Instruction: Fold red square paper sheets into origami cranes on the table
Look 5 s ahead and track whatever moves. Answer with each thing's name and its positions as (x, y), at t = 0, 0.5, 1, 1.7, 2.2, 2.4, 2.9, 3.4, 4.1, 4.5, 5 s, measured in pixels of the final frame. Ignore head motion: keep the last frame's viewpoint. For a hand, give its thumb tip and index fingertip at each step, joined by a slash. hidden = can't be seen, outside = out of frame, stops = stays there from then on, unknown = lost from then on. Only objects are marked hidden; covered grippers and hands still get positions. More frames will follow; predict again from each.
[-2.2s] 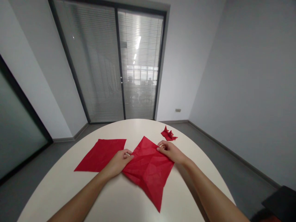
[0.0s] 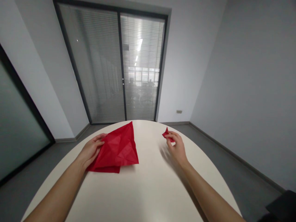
creased red paper sheet: (117, 149) (108, 155) stops
red origami crane paper: (172, 139) (172, 139) (164, 147) (148, 161) (142, 155) (141, 154) (145, 152) (139, 155) (142, 155) (147, 157) (140, 153)
left hand: (106, 143)/(106, 135) (95, 145)/(98, 139) (138, 161)/(141, 156) (146, 164)/(144, 154) (143, 156)/(140, 148) (141, 155)/(139, 146) (140, 154)/(138, 149) (137, 148)/(135, 152) (139, 153)/(137, 157) (141, 155)/(140, 155) (141, 154)/(141, 158)

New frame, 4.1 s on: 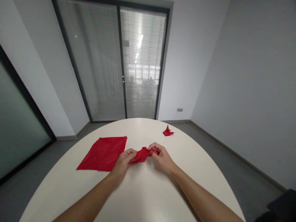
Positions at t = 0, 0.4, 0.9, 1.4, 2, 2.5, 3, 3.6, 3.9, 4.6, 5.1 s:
left hand: (138, 152)/(137, 157) (141, 154)/(140, 154) (141, 153)/(140, 157) (140, 154)/(139, 162) (139, 152)/(138, 160) (137, 149)/(138, 149) (136, 148)/(138, 150) (134, 149)/(134, 144) (137, 151)/(136, 147) (134, 154)/(133, 148) (134, 156)/(137, 151)
right hand: (149, 152)/(149, 151) (146, 159)/(149, 158) (142, 155)/(143, 153) (142, 152)/(145, 155) (147, 148)/(146, 150) (147, 150)/(145, 147) (142, 158)/(140, 152) (150, 153)/(148, 147) (152, 152)/(145, 147) (156, 150)/(154, 148) (151, 157)/(154, 147)

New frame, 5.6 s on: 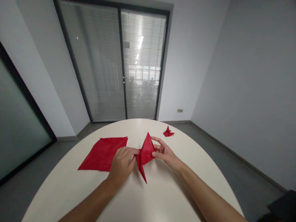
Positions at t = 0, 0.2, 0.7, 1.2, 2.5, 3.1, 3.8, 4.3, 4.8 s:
red origami crane paper: (145, 154) (145, 154) (147, 151) (148, 148) (146, 150) (143, 149) (143, 149) (145, 157) (143, 166)
left hand: (133, 155)/(138, 154) (132, 156)/(137, 156) (135, 148)/(136, 146) (142, 152)/(139, 154) (140, 157)/(141, 153) (138, 151)/(138, 156) (138, 150)/(138, 153) (134, 148)/(131, 145) unknown
right hand: (153, 153)/(150, 139) (152, 157)/(150, 149) (154, 147)/(151, 147) (155, 143)/(150, 148) (146, 158)/(145, 155) (147, 158)/(148, 157) (148, 158)/(146, 159) (150, 149)/(149, 152) (154, 149)/(156, 153)

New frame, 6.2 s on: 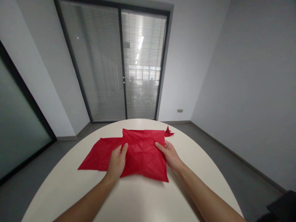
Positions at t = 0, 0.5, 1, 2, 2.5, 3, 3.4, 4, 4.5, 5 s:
red origami crane paper: (143, 154) (146, 151) (113, 143) (106, 157) stops
red origami crane: (169, 132) (169, 132) (169, 132) (155, 136) (147, 149) (143, 145) (141, 145) (149, 148) stops
left hand: (130, 144)/(131, 150) (133, 145)/(130, 150) (99, 142)/(97, 144) (111, 139)/(112, 136) (147, 157)/(142, 148) (141, 150)/(138, 145) (137, 149)/(136, 145) (144, 153)/(148, 149) (146, 153)/(143, 146) (141, 150)/(138, 147)
right hand: (156, 143)/(152, 141) (164, 141)/(162, 142) (169, 141)/(167, 138) (157, 136)/(155, 134) (150, 152)/(147, 143) (144, 152)/(147, 141) (146, 150)/(148, 145) (153, 144)/(152, 143) (149, 149)/(149, 142) (153, 149)/(149, 145)

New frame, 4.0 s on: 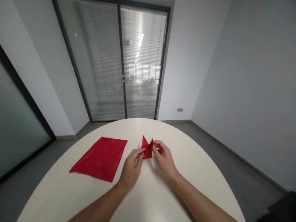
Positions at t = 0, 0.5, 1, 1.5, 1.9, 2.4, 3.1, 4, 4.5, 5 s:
red origami crane: (148, 149) (147, 147) (146, 148) (144, 149) (144, 153) (143, 153) (145, 152) (143, 152) (143, 152) (141, 151)
left hand: (143, 154)/(147, 150) (144, 155)/(141, 146) (139, 151)/(136, 148) (146, 156)/(142, 146) (144, 153)/(142, 150) (143, 153)/(142, 149) (144, 154)/(143, 153) (143, 153)/(139, 151) stops
right hand: (152, 145)/(150, 144) (147, 151)/(147, 143) (152, 150)/(148, 146) (146, 154)/(144, 150) (146, 153)/(145, 149) (147, 155)/(145, 145) (146, 152)/(146, 152) (148, 153)/(145, 150) (150, 151)/(147, 149) (150, 153)/(145, 152)

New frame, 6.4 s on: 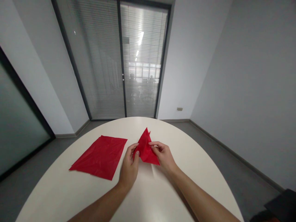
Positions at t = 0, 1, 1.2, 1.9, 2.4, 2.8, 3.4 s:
red origami crane: (147, 149) (154, 151) (154, 150) (134, 144) (144, 149) (142, 149) (145, 147)
left hand: (138, 151)/(138, 145) (144, 151)/(144, 151) (145, 150)/(142, 146) (134, 146)/(131, 148) (143, 150)/(143, 150) (140, 149)/(141, 151) (135, 147)/(138, 146)
right hand: (150, 146)/(148, 145) (154, 148)/(157, 148) (153, 148)/(161, 150) (158, 148)/(150, 143) (150, 148)/(147, 147) (147, 151)/(144, 146) (154, 145)/(151, 145)

